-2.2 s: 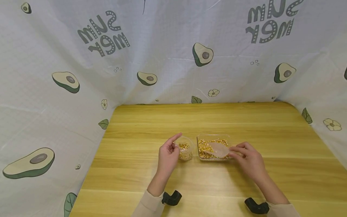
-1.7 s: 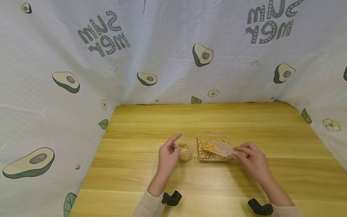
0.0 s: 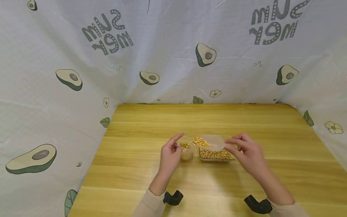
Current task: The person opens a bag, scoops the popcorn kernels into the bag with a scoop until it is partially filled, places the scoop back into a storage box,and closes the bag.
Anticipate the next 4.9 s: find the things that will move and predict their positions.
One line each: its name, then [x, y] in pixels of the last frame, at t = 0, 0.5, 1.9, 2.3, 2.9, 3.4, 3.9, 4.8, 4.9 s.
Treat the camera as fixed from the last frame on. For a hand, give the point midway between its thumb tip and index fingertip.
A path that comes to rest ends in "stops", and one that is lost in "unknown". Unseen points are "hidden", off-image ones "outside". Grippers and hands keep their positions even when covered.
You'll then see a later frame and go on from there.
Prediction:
translucent plastic scoop: [213, 143] [207, 143] [202, 142] [204, 142] [208, 143] [209, 144] [218, 143] [227, 146] [227, 147]
right hand: [232, 147] [226, 146] [220, 142] [222, 143] [227, 145] [229, 145] [239, 144] [247, 149] [247, 149]

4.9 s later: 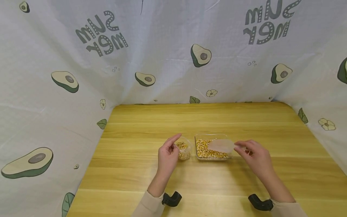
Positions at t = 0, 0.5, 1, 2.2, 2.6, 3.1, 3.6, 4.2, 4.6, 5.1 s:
translucent plastic scoop: [223, 146] [220, 147] [215, 147] [213, 147] [214, 147] [216, 148] [219, 148] [221, 146] [218, 143] [210, 143]
right hand: [242, 148] [237, 150] [231, 151] [229, 150] [231, 151] [233, 152] [237, 152] [239, 150] [237, 148] [230, 147]

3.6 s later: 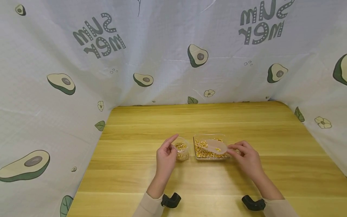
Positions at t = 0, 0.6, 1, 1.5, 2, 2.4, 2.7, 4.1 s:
translucent plastic scoop: [217, 147] [219, 145] [216, 142] [208, 142] [202, 143] [201, 143] [200, 142] [208, 141]
right hand: [235, 151] [237, 149] [235, 147] [228, 146] [221, 146] [219, 145] [218, 143] [227, 143]

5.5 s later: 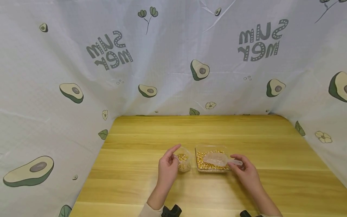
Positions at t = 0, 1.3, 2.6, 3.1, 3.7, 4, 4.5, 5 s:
translucent plastic scoop: [219, 159] [226, 144] stops
clear storage box of popcorn kernels: [213, 160] [214, 160] [219, 147] stops
right hand: [237, 160] [236, 158] [241, 146] [246, 147] [235, 150] [214, 156] [200, 159] [202, 157]

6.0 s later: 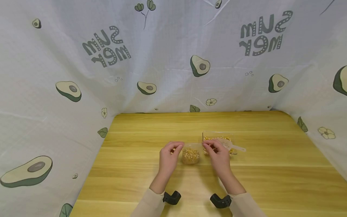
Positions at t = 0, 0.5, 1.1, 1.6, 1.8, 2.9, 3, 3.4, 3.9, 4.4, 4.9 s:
left hand: [191, 146] [191, 146] [193, 147] [193, 148] [194, 147] [195, 148] [195, 148] [195, 146] stops
right hand: [209, 144] [197, 147] [197, 147] [197, 147] [198, 148] [204, 147] [206, 147] [208, 146] [208, 147] [202, 148] [202, 147]

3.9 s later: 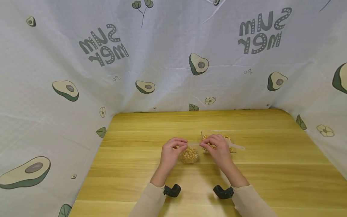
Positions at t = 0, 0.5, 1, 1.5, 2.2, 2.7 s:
right hand: [207, 146] [201, 147] [201, 146] [198, 147] [197, 147] [206, 146]

